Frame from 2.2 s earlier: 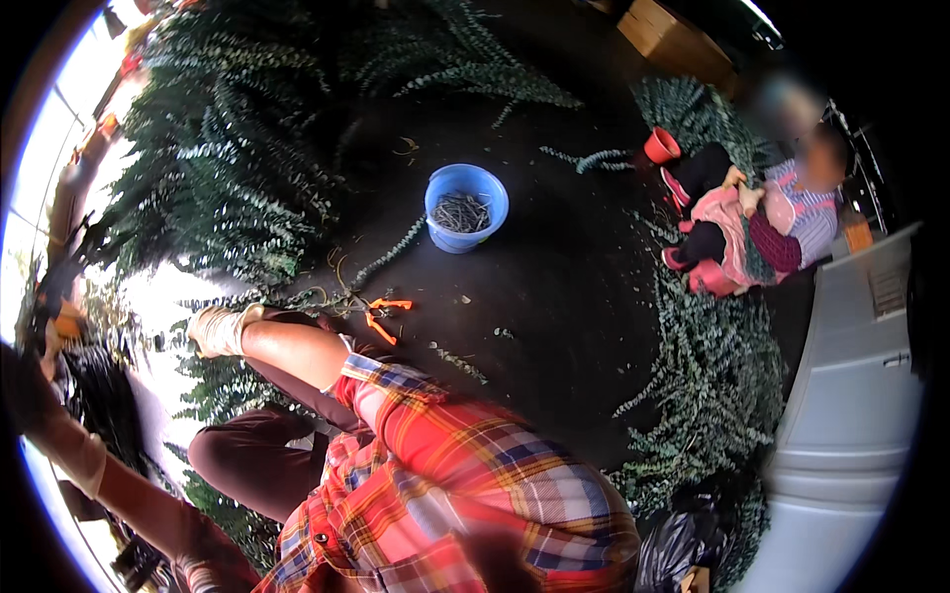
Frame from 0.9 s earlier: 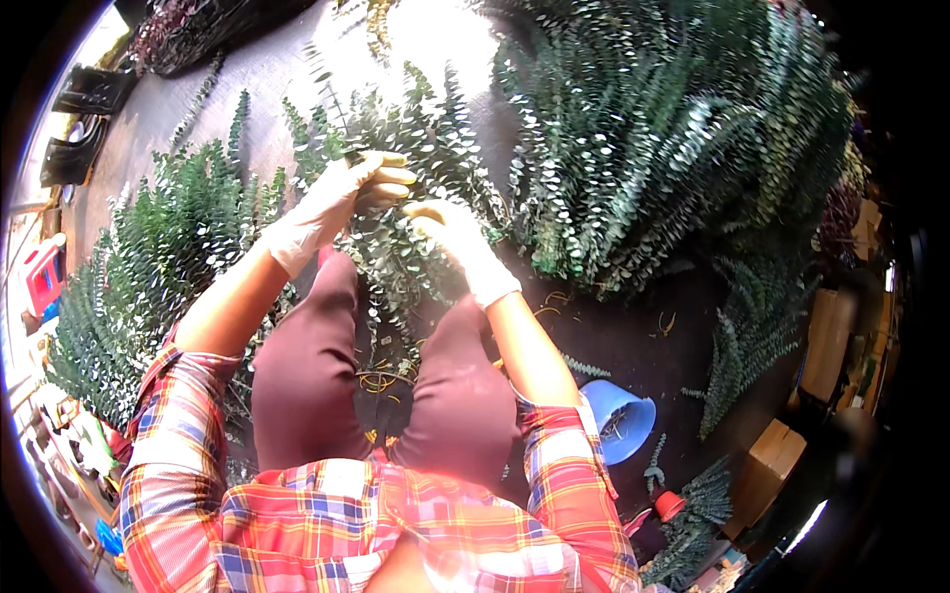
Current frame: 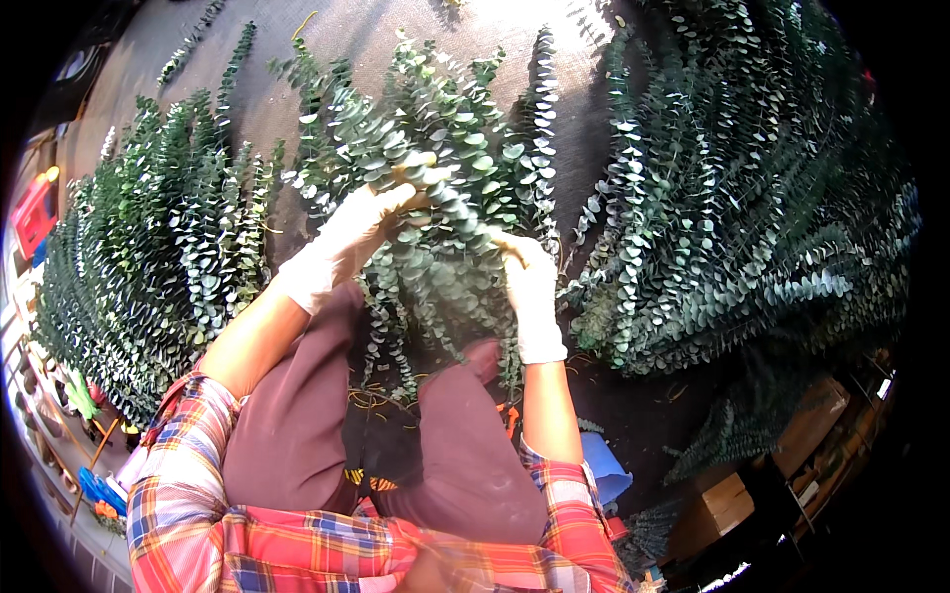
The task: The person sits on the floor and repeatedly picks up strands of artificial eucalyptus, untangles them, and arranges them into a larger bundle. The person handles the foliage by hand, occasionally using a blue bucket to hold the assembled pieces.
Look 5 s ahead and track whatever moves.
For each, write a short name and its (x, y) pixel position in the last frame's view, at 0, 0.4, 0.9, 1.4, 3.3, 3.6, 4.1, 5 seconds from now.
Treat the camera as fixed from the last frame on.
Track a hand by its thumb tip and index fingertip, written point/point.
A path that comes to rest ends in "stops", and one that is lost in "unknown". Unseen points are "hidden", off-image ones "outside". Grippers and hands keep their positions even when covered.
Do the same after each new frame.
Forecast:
small bunch of eucalyptus stems: (408, 175) (390, 193) (379, 201) (509, 212) (617, 320) (548, 375) (509, 356) (525, 331)
left hand: (416, 186)/(432, 164) (384, 167)/(407, 166) (407, 190)/(419, 185) (484, 275)/(485, 258) (495, 349)/(513, 307) (484, 392)/(504, 343) (509, 416)/(518, 387) (516, 395)/(521, 357)
right hand: (509, 254)/(498, 235) (483, 237)/(466, 227) (508, 226)/(506, 217) (509, 275)/(515, 257) (583, 376)/(588, 361) (552, 410)/(563, 394) (529, 398)/(525, 382) (509, 386)/(514, 374)

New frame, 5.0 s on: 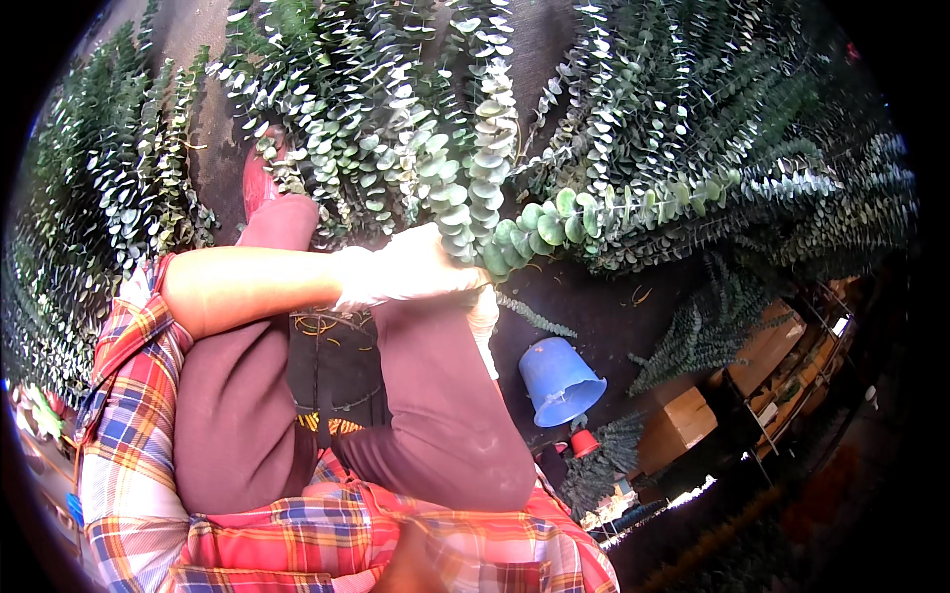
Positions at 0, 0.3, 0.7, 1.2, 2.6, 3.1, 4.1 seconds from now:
small bunch of eucalyptus stems: (487, 215) (470, 182) (491, 185) (622, 360) outside hidden hidden
left hand: (488, 282)/(486, 242) (501, 249)/(490, 217) (483, 266)/(477, 242) (544, 434)/(549, 402) outside unknown
right hand: (472, 284)/(476, 271) (452, 272)/(462, 260) (447, 279)/(450, 265) (496, 357)/(501, 347) (533, 512)/(556, 481) (410, 495)/(399, 446) (481, 116)/(503, 103)

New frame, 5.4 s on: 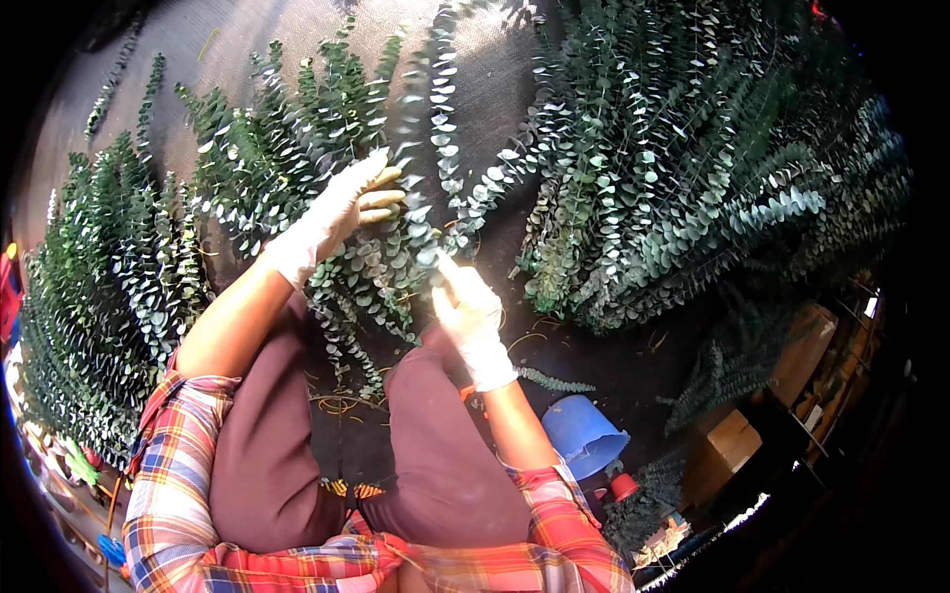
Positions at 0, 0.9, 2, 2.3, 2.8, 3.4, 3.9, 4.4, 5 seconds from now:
larger bunch of eucalyptus stems: (419, 208) (365, 207) (358, 191) (373, 180) (380, 203) (363, 216) (363, 207) (365, 211) (352, 196)
left hand: (383, 159)/(391, 159) (349, 153)/(386, 158) (364, 174)/(389, 166) (385, 185)/(419, 174) (381, 197)/(413, 195) (381, 188)/(404, 183) (367, 174)/(397, 176) (360, 178)/(392, 176) (350, 179)/(386, 162)
right hand: (442, 284)/(438, 251) (404, 194)/(402, 178) (514, 199)/(496, 188) (435, 271)/(421, 264) (386, 278)/(391, 254) (532, 184)/(572, 158) (545, 201)/(557, 175) (533, 176)/(540, 180) (424, 267)/(421, 245)

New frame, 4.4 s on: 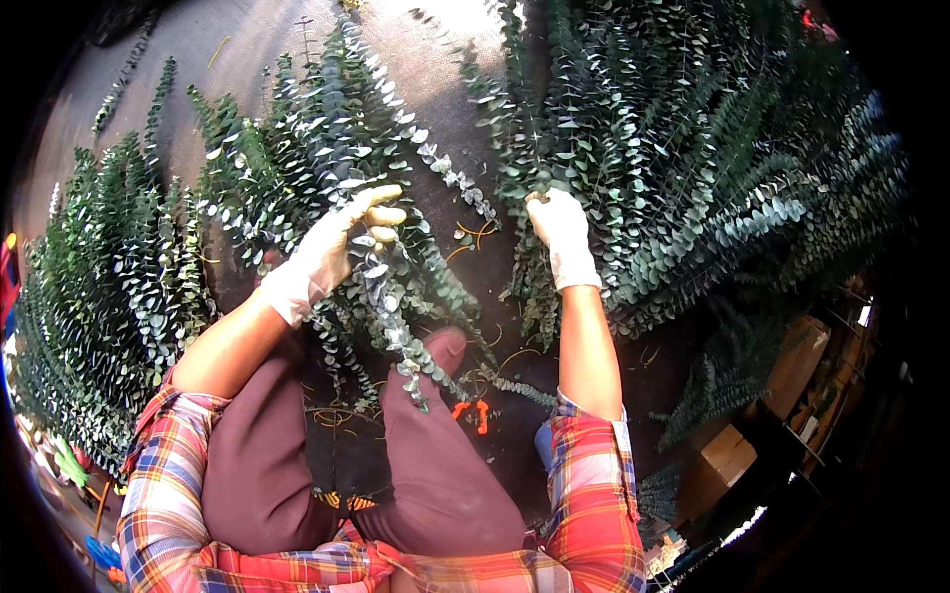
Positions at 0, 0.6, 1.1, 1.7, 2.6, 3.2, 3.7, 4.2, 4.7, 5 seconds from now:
larger bunch of eucalyptus stems: (368, 225) (357, 210) (350, 222) (345, 228) (347, 225) (348, 219) (333, 201) (341, 187) stops
left hand: (366, 193)/(395, 192) (357, 193)/(391, 179) (349, 188)/(376, 191) (346, 196)/(363, 188) (349, 197)/(356, 191) (352, 194)/(372, 181) (356, 199)/(377, 180) (359, 204)/(383, 193) (362, 195)/(385, 186) (369, 196)/(392, 189)
right hand: (529, 197)/(536, 201) (423, 283)/(421, 261) (474, 252)/(492, 224) (393, 222)/(410, 189) (524, 244)/(550, 210) (495, 268)/(520, 252) (456, 200)/(459, 170) (393, 253)/(395, 226) (496, 180)/(508, 153) (441, 219)/(442, 180)

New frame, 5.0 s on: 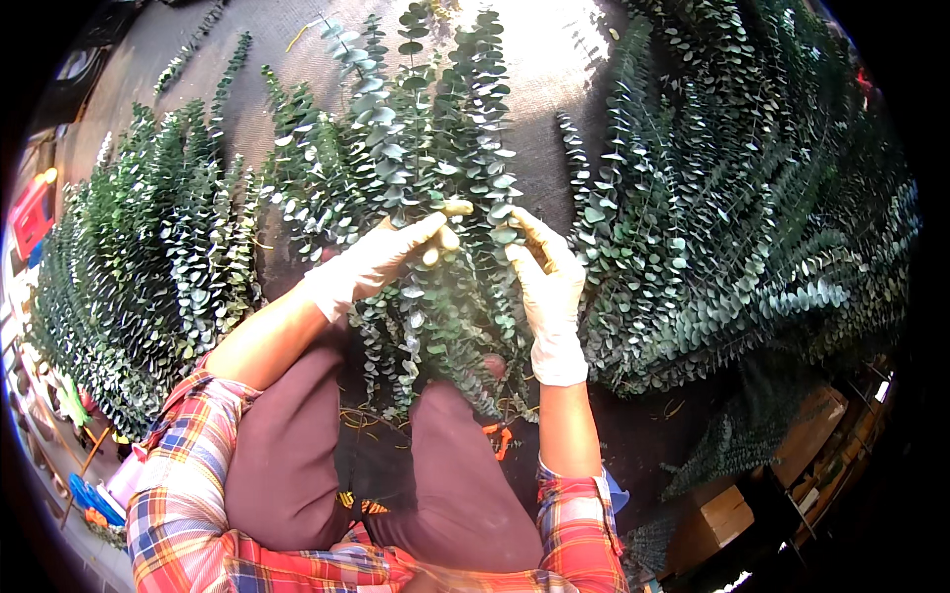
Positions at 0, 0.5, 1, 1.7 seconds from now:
larger bunch of eucalyptus stems: (416, 208) (419, 202) (415, 208) (398, 196)
left hand: (442, 217)/(462, 212) (447, 233)/(467, 221) (441, 234)/(459, 229) (409, 217)/(447, 192)
right hand: (508, 251)/(515, 213) (455, 253)/(463, 222) (594, 203)/(612, 182) (487, 356)/(484, 324)

